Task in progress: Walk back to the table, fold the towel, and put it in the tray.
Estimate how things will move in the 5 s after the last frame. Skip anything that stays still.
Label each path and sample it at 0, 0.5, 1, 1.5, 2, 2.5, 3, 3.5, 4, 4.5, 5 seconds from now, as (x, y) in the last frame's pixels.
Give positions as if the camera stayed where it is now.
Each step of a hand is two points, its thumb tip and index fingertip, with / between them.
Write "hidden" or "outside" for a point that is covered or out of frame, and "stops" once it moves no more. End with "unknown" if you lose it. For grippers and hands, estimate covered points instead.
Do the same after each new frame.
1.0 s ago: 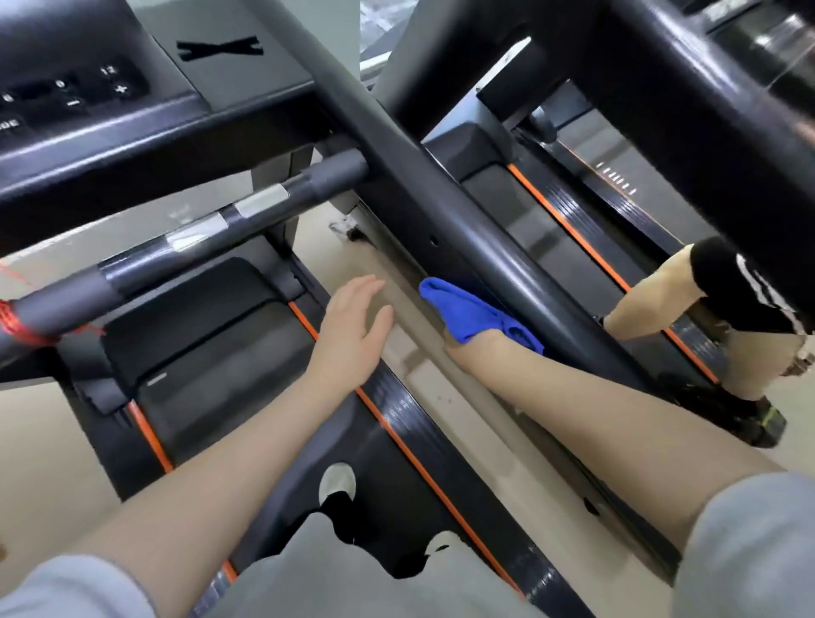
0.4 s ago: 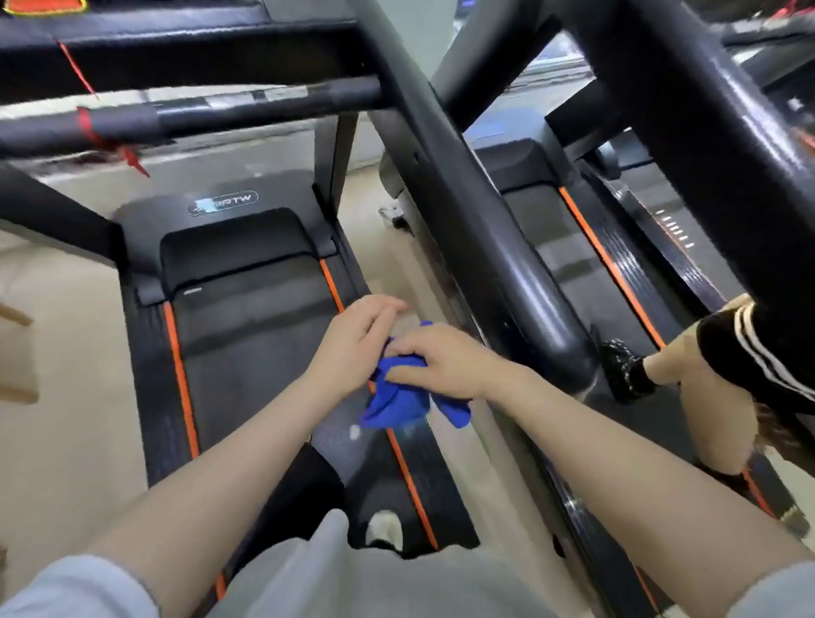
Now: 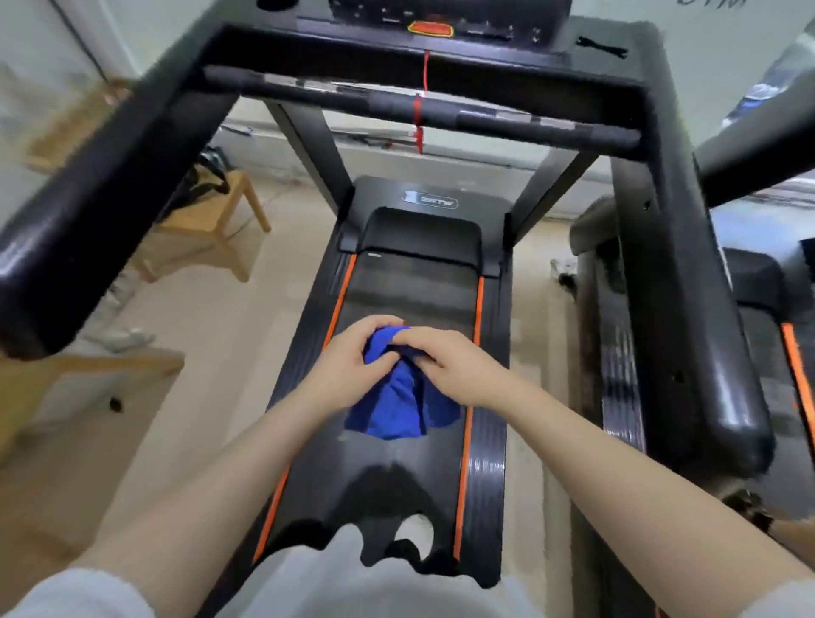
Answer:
small bright blue towel: (399, 389) (76, 491) outside outside outside outside outside outside outside outside outside
left hand: (395, 354)/(406, 325) (38, 513)/(32, 516) outside outside outside outside outside outside outside outside outside
right hand: (420, 356)/(384, 341) (92, 417)/(75, 426) outside outside outside outside outside outside outside outside outside

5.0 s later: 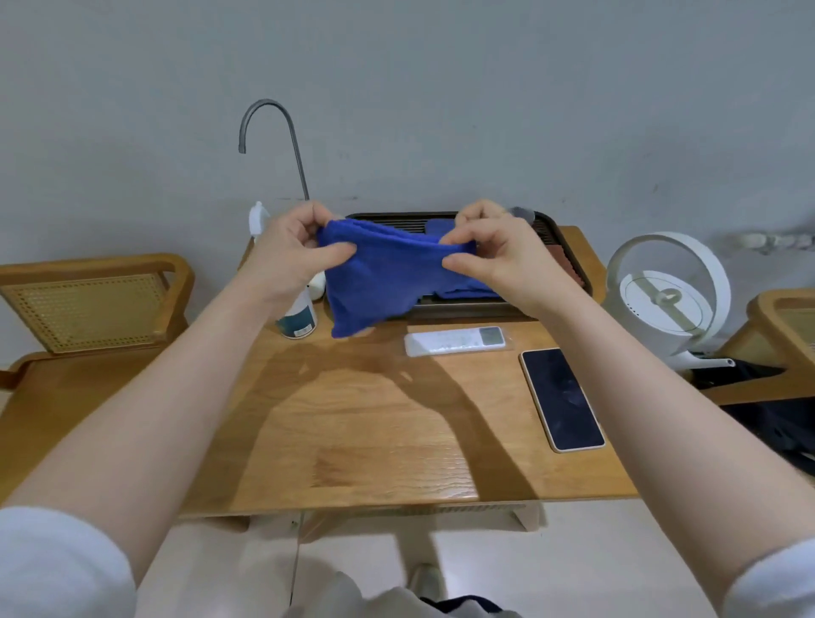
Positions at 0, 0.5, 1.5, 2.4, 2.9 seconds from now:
small bright blue towel: (385, 268) (375, 416) (381, 396) (471, 243) (470, 242)
left hand: (347, 251)/(340, 236) (350, 478)/(339, 466) (340, 378)/(325, 358) (444, 213)/(447, 202) (443, 238)/(440, 226)
right hand: (443, 260)/(434, 250) (424, 471)/(408, 453) (421, 373)/(434, 354) (492, 254)/(486, 254) (496, 257)/(504, 269)

